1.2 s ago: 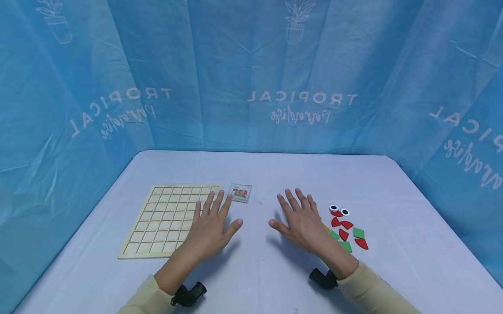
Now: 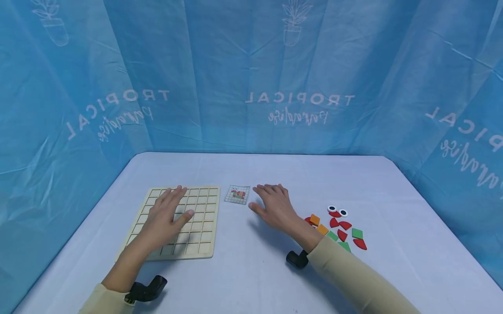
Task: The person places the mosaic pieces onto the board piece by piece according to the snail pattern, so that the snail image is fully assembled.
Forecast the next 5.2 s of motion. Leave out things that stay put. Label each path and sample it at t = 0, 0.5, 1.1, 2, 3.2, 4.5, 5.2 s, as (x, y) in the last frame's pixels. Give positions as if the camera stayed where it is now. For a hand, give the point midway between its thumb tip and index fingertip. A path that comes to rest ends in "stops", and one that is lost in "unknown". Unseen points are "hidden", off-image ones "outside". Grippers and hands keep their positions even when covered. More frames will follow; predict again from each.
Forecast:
wooden grid board: (173, 222) (173, 222) (173, 222) (173, 222) (195, 223) (248, 221) (263, 220)
snail pattern card: (237, 194) (237, 194) (237, 194) (237, 194) (255, 200) (296, 203) (312, 200)
left hand: (186, 199) (169, 199) (146, 205) (134, 213) (153, 223) (206, 220) (223, 218)
right hand: (246, 196) (242, 193) (236, 191) (234, 194) (253, 202) (294, 205) (309, 203)

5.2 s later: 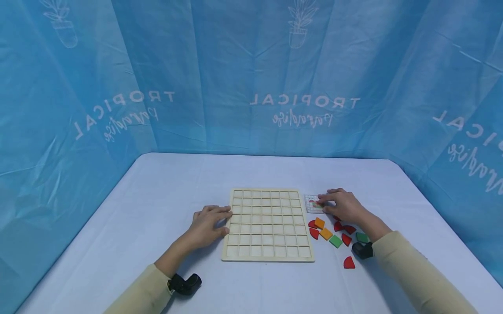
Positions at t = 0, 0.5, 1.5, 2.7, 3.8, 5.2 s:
red quarter-circle tile: (349, 229) (349, 229) (349, 229) (348, 229) (300, 204) (288, 209)
right hand: (313, 206) (314, 201) (340, 224) (339, 229) (291, 205) (280, 208)

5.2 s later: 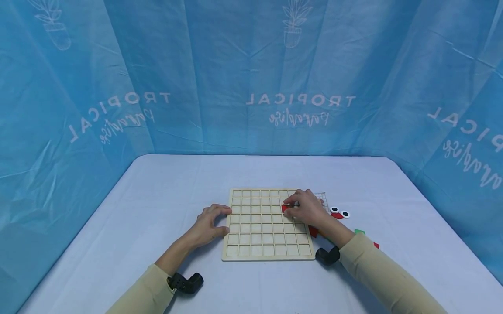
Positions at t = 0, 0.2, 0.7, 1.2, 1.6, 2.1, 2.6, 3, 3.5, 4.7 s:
red quarter-circle tile: (314, 232) (314, 232) (314, 232) (314, 232) (314, 232) (314, 232) (320, 235) (318, 237) (317, 237) (287, 216)
right hand: (278, 207) (282, 204) (305, 210) (311, 230) (309, 234) (310, 233) (317, 236) (311, 238) (308, 238) (279, 216)

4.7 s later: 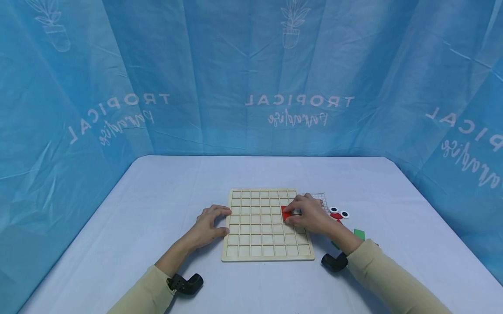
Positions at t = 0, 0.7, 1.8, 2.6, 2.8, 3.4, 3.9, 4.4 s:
orange square tile: (318, 221) (318, 221) (318, 221) (318, 220) (318, 218) (294, 206) (278, 203) (275, 206)
right hand: (278, 216) (278, 217) (315, 219) (313, 221) (311, 218) (289, 207) (273, 204) (268, 207)

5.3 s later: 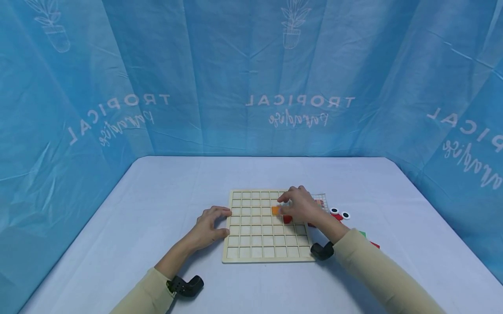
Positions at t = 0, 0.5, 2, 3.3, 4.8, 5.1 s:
orange square tile: (333, 233) (333, 233) (334, 233) (279, 213) (277, 219) (277, 219)
right hand: (273, 206) (300, 208) (327, 234) (274, 214) (276, 213) (297, 210)

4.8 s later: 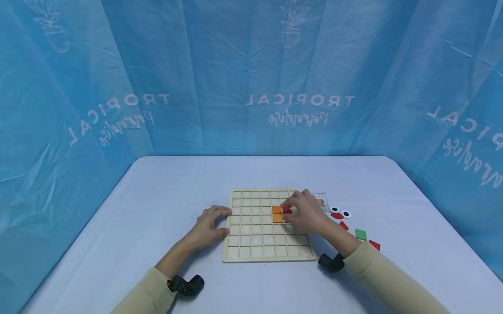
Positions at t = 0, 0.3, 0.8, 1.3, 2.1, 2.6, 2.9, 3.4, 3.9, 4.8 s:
red quarter-circle tile: (344, 226) (344, 226) (344, 226) (344, 226) (341, 226) (320, 214) (297, 208) (270, 204) (266, 206) (266, 210)
right hand: (276, 212) (297, 209) (329, 217) (338, 224) (334, 226) (315, 214) (292, 207) (266, 204) (261, 206) (262, 209)

